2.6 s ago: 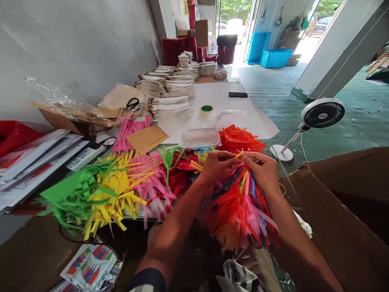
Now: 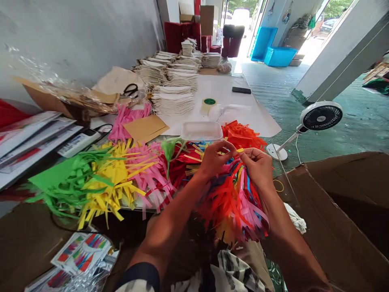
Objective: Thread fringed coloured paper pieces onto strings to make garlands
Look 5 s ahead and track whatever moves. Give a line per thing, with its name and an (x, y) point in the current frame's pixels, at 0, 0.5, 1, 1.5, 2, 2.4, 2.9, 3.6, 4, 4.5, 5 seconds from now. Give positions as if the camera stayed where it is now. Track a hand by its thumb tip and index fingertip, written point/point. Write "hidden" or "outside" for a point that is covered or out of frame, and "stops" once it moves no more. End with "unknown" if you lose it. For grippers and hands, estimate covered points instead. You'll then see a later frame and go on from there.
yellow paper tassel: (197, 157) (223, 160) (225, 159) (206, 150) (203, 155) (205, 152) (208, 162) (210, 160) (213, 161) (220, 165) (216, 167)
light green paper tassel: (171, 148) (171, 148) (171, 148) (171, 148) (171, 148) (171, 148) (169, 147) (180, 129) (210, 128) (194, 153) (191, 155)
left hand: (240, 151)/(234, 153) (237, 147)/(231, 152) (235, 145)/(229, 153) (238, 151)/(233, 150) (240, 151)/(240, 146) (241, 160)/(238, 152) (177, 159)/(189, 160) (188, 124)/(187, 123) (222, 128)/(220, 124) (230, 151)/(228, 148) (229, 149)/(227, 148)
right hand: (238, 152)/(238, 154) (237, 150)/(236, 150) (231, 155)/(237, 138) (232, 155)/(239, 138) (235, 153)/(236, 155) (244, 149)/(246, 152) (245, 149)/(246, 153) (246, 150)/(244, 152) (245, 149)/(243, 151) (234, 150)/(232, 151) (231, 149)/(230, 151)

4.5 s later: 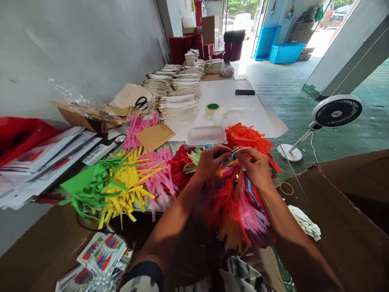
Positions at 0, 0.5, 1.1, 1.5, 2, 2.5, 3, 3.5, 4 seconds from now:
multicoloured paper tassel garland on string: (238, 204) (234, 204) (234, 206) (236, 206) (239, 206) (237, 205) (241, 210) (254, 247) outside
yellow paper tassel: (222, 169) (219, 170) (223, 167) (223, 171) (223, 172) (221, 175) (220, 182) (219, 214) outside
light green paper tassel: (197, 157) (194, 159) (197, 157) (197, 156) (196, 157) (195, 159) (196, 166) (239, 201) outside
left hand: (232, 154)/(231, 152) (231, 153)/(230, 151) (228, 150)/(225, 153) (229, 151)/(227, 156) (234, 156)/(232, 157) (228, 150)/(227, 152) (233, 152)/(232, 153) (256, 198)/(251, 174) outside/(268, 291)
right hand: (236, 153)/(234, 154) (233, 152)/(232, 154) (228, 155)/(228, 157) (228, 159)/(229, 163) (231, 160)/(230, 161) (235, 154)/(232, 156) (238, 157)/(236, 159) (253, 192)/(254, 185) outside/(263, 273)

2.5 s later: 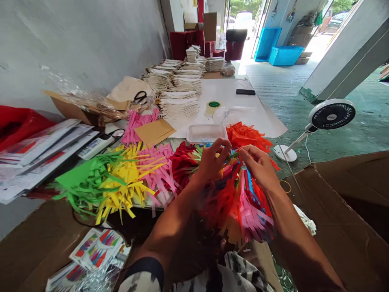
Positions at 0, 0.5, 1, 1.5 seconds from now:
multicoloured paper tassel garland on string: (239, 201) (244, 205) (259, 240) outside
yellow paper tassel: (224, 172) (223, 178) (225, 209) outside
light green paper tassel: (199, 155) (201, 160) (245, 184) (251, 270)
left hand: (231, 147)/(230, 149) (237, 149)/(235, 150) (262, 192)/(256, 171) outside/(275, 280)
right hand: (239, 151)/(234, 154) (242, 154)/(239, 156) (262, 186)/(260, 181) (282, 288)/(273, 262)

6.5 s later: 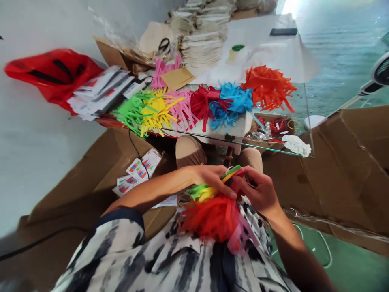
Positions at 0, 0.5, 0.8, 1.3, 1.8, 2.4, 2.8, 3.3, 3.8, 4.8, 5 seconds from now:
multicoloured paper tassel garland on string: (215, 210) (227, 197) (228, 199) (232, 186) (242, 170) (223, 141) (225, 131) (235, 136) (225, 137) (226, 135) (221, 146)
yellow paper tassel: (208, 193) (216, 192) (224, 195) (225, 194) (250, 170) (229, 143) (224, 146) hidden hidden hidden hidden
light green paper tassel: (198, 191) (205, 191) (207, 191) (214, 187) (232, 181) (217, 151) (216, 147) (222, 156) (205, 121) (210, 156) (202, 139)
left hand: (236, 199)/(237, 196) (238, 194)/(240, 188) (215, 193)/(243, 190) (244, 184)/(254, 174) (255, 176)/(261, 158) (232, 129)/(231, 134) (239, 131)/(241, 121) (238, 129)/(240, 131) (234, 140)/(234, 145) (228, 140)/(232, 138) (225, 144)/(227, 148)
right hand: (234, 177)/(231, 177) (236, 169)/(238, 170) (239, 174)/(240, 173) (247, 154)/(244, 146) (245, 143)/(251, 151) (248, 144)/(249, 157) (266, 156)/(263, 161) (247, 154)/(245, 165) (250, 166)/(253, 176) (240, 146)/(243, 156) (239, 143)/(242, 152)

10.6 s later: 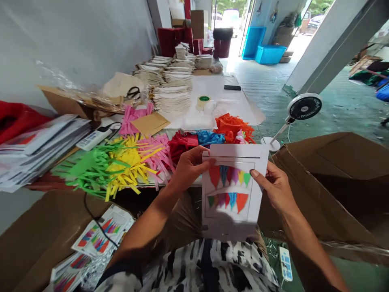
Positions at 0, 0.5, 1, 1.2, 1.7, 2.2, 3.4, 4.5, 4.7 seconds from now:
printed garland packaging sheet: (233, 191) (224, 211) (220, 219) (219, 219) (220, 215) (220, 215) (222, 209) (219, 211) (220, 213)
left hand: (217, 161)/(212, 157) (216, 177)/(216, 172) (212, 181)/(219, 177) (212, 185)/(217, 184) (219, 183)/(214, 176) (222, 184)/(223, 179) (217, 172)/(222, 165) (229, 177)/(233, 176) (229, 176)/(234, 175)
right hand: (252, 171)/(248, 162) (249, 182)/(248, 180) (244, 185)/(240, 181) (244, 187)/(238, 187) (243, 188)/(240, 185) (240, 187)/(240, 191) (243, 175)/(239, 168) (236, 178)/(231, 168) (236, 178)/(231, 172)

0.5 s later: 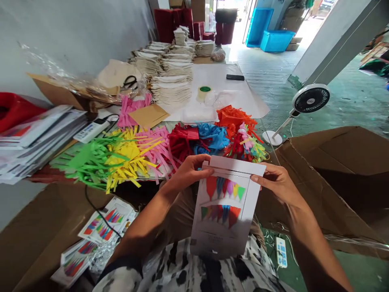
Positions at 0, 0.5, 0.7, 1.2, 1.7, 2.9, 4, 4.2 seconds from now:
printed garland packaging sheet: (225, 206) (221, 213) (220, 214) (220, 210) (221, 210) (222, 203) (220, 206) (220, 208)
left hand: (217, 172)/(216, 166) (213, 176)/(220, 172) (213, 180)/(218, 179) (220, 178)/(215, 171) (223, 180)/(224, 173) (218, 167)/(223, 160) (231, 172)/(235, 171) (230, 171)/(236, 170)
right hand: (251, 177)/(250, 175) (246, 180)/(242, 176) (246, 182)/(239, 182) (245, 183)/(242, 180) (242, 182)/(242, 186) (245, 170)/(240, 163) (238, 173)/(233, 162) (238, 173)/(233, 167)

